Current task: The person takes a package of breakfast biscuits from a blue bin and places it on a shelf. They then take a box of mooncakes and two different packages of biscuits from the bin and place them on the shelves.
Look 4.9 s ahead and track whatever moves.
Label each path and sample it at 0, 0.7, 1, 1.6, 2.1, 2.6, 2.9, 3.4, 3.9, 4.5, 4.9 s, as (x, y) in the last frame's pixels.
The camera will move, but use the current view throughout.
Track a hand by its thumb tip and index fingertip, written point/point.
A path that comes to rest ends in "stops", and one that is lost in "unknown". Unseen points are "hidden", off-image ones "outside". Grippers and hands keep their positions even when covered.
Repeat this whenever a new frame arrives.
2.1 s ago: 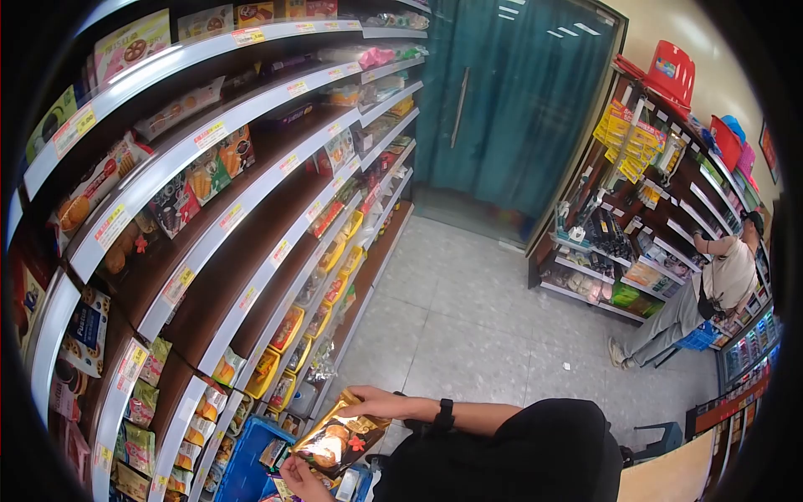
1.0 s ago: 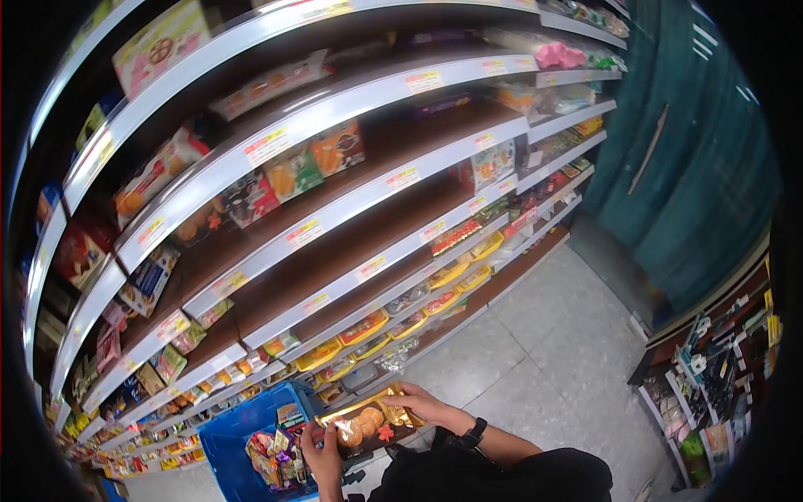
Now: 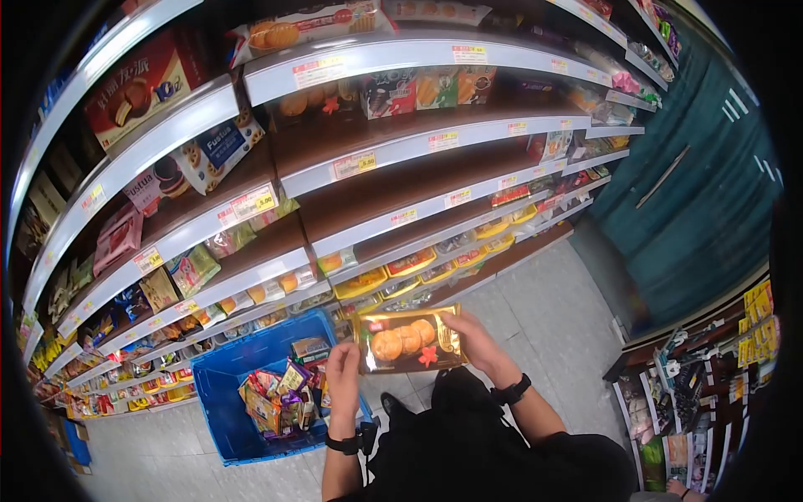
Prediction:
gold and brown biscuit package: (409, 340) (381, 317) (324, 244) (283, 129) (309, 115) stops
left hand: (355, 350)/(357, 350) (347, 331)/(336, 308) (281, 276)/(265, 250) (244, 130)/(249, 132) (290, 128)/(281, 114) (283, 126)/(257, 112) (274, 146)/(260, 124) (366, 377)/(367, 376) (314, 396)/(322, 408) (350, 410)/(356, 415) (357, 430)/(357, 434)
right hand: (447, 315)/(432, 311) (439, 292)/(422, 272) (459, 302)/(440, 293) (510, 373)/(503, 377) (507, 401)/(502, 406) (497, 395)/(494, 399) (490, 402)/(489, 407) (475, 412)/(478, 416) (466, 397)/(474, 400) (471, 396)/(472, 398) (486, 407)/(486, 410)

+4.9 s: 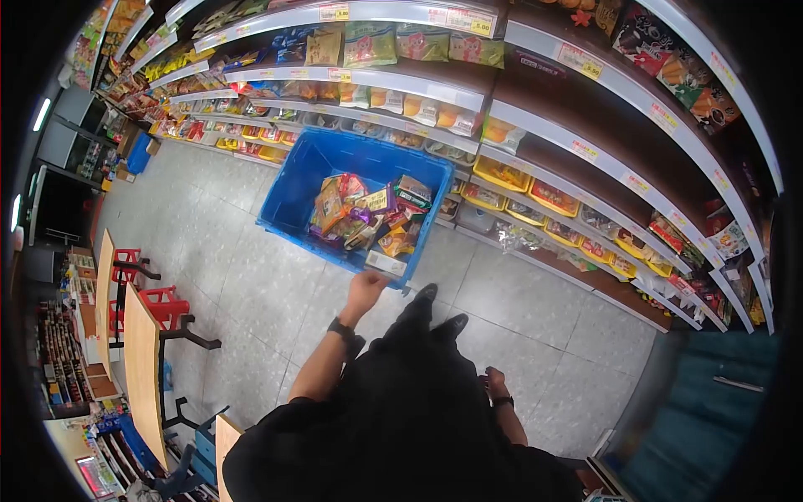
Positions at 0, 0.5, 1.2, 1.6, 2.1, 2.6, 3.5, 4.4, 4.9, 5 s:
purple and orange cookie pack: (359, 216) (359, 216) (361, 217) (362, 215) (388, 202) (502, 308) (548, 330) (541, 331) (558, 333) (572, 320)
left hand: (386, 278)/(384, 281) (363, 236)/(368, 237) (361, 205)/(362, 212) (363, 206)/(363, 211) (375, 221)/(380, 211) (473, 312)/(488, 286) (516, 339)/(545, 306) (514, 345)/(535, 306) (540, 343)/(553, 322) (556, 331)/(570, 308)
right hand: (486, 369)/(483, 372) (491, 349)/(489, 351) (467, 376)/(468, 379) (465, 366)/(465, 369) (477, 326)/(479, 327) (560, 334)/(560, 309) (595, 351)/(589, 335) (585, 355)/(582, 341) (603, 359)/(599, 339) (618, 351)/(615, 329)

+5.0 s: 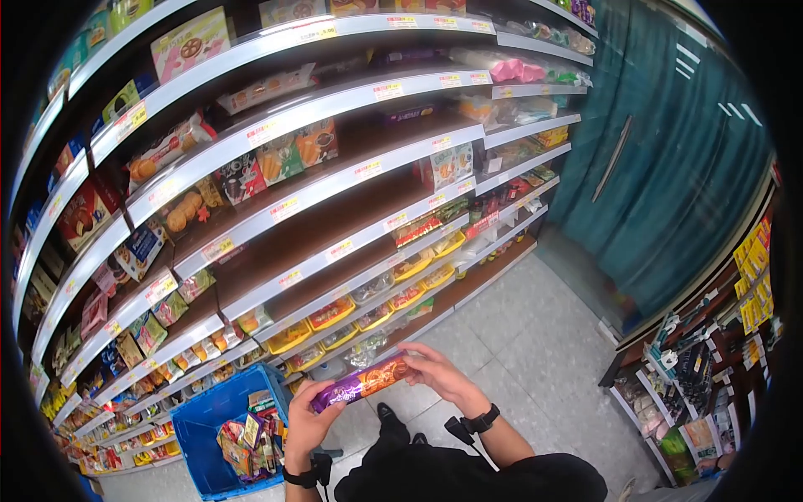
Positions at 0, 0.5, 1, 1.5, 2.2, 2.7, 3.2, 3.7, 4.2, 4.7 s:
purple and orange cookie pack: (361, 383) (320, 210) (333, 84) (390, 56) (409, 61) (419, 60) (419, 60) (419, 60) hidden hidden
left hand: (344, 404)/(334, 385) (287, 235)/(276, 213) (326, 84)/(316, 73) (404, 48)/(391, 41) (420, 58)/(405, 49) (469, 77)/(467, 68) (556, 127)/(563, 129) (504, 185)/(530, 194) (402, 451)/(421, 465) outside
right hand: (410, 358)/(400, 348) (436, 287)/(427, 286) (471, 305)/(466, 307) (477, 249)/(474, 253) (482, 266)/(479, 269) (476, 268)/(475, 272) (449, 253)/(446, 258) (485, 324)/(484, 330) (481, 395)/(481, 398) (436, 435)/(423, 423)

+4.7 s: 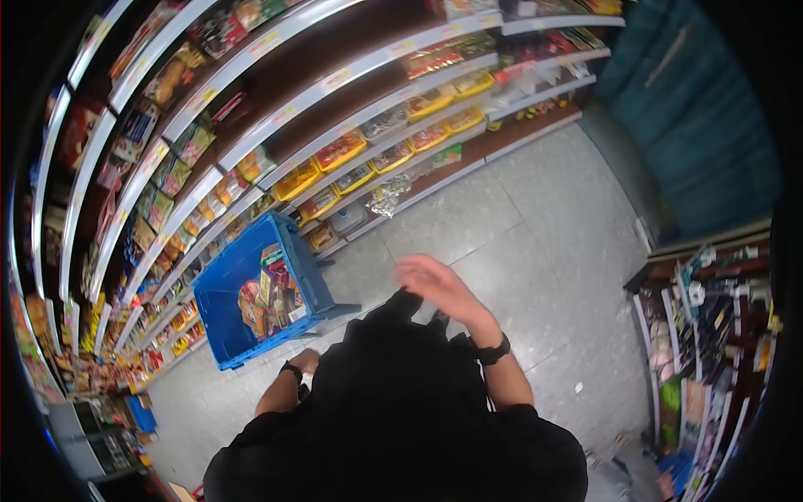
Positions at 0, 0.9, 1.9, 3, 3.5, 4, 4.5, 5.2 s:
purple and orange cookie pack: hidden hidden (265, 332) (252, 324) (212, 337) (328, 373) (407, 365) (392, 170)
left hand: (322, 361)/(319, 362) (236, 331)/(240, 333) (269, 325)/(272, 325) (251, 322)/(251, 323) (206, 342)/(206, 342) (295, 393)/(293, 389) (377, 376)/(371, 374) (346, 157)/(339, 160)
right hand: (413, 281)/(402, 264) (180, 337)/(180, 341) (331, 358)/(340, 357) (343, 373)/(353, 372) (336, 342)/(345, 338) (352, 350)/(351, 345) (442, 352)/(435, 344) (425, 159)/(435, 164)

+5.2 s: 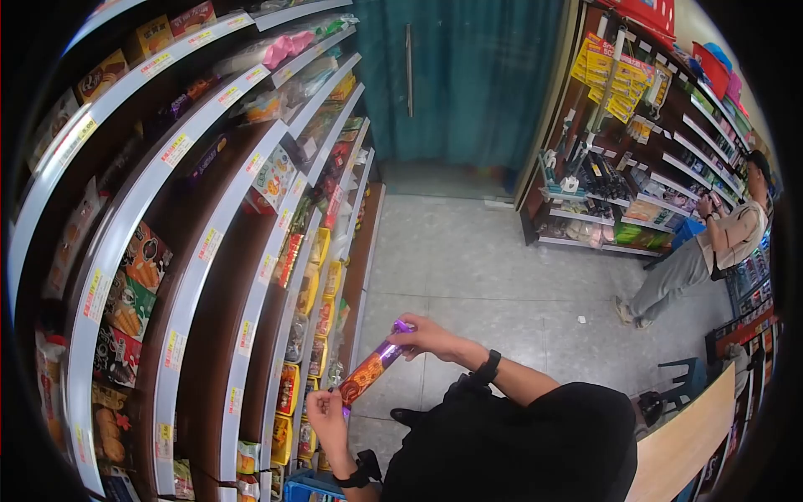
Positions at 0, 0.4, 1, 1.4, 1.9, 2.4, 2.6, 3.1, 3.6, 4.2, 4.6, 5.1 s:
purple and orange cookie pack: (371, 368) (328, 356) (300, 223) (183, 136) (174, 108) (196, 93) (195, 92) (204, 86) stops
left hand: (337, 391)/(334, 398) (303, 381)/(301, 375) (298, 236)/(281, 233) (193, 135)/(171, 141) (180, 91)/(161, 94) (197, 91)/(187, 89) (197, 86)/(188, 90) (206, 82)/(189, 86) (211, 89)/(192, 83) (394, 366)/(394, 370) (430, 422)/(427, 425) (491, 465)/(491, 458)
right hand: (392, 338)/(394, 334) (335, 315)/(339, 315) (309, 171)/(296, 173) (302, 146)/(283, 149) (348, 221)/(349, 230) (403, 263)/(409, 270) (420, 273)/(426, 279) (408, 266)/(414, 274) (417, 274)/(425, 280) (396, 272)/(403, 279) (398, 344)/(401, 344) (409, 395)/(411, 394)

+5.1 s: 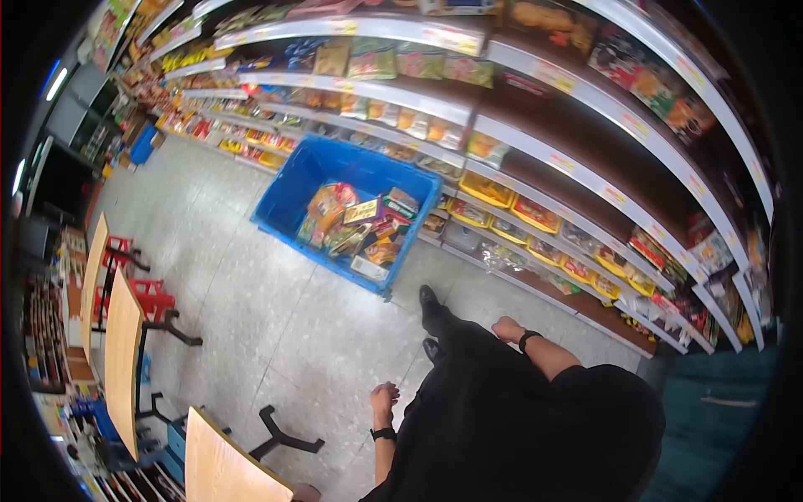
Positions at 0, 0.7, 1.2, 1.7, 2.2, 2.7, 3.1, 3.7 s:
orange and yellow snack packet: (326, 208) (326, 208) (326, 208) (326, 208) (325, 209) (311, 200) (396, 226) (570, 370)
left hand: (388, 382)/(395, 385) (328, 278)/(333, 286) (331, 228)/(332, 234) (331, 221)/(335, 216) (334, 223)/(336, 215) (313, 206)/(314, 200) (388, 233)/(393, 237) (556, 369)/(555, 367)
right hand: (495, 333)/(495, 335) (458, 292)/(457, 295) (457, 300)/(456, 305) (403, 358)/(397, 364) (396, 334)/(402, 341) (419, 378)/(412, 382) (438, 415)/(431, 415) (537, 407)/(533, 395)

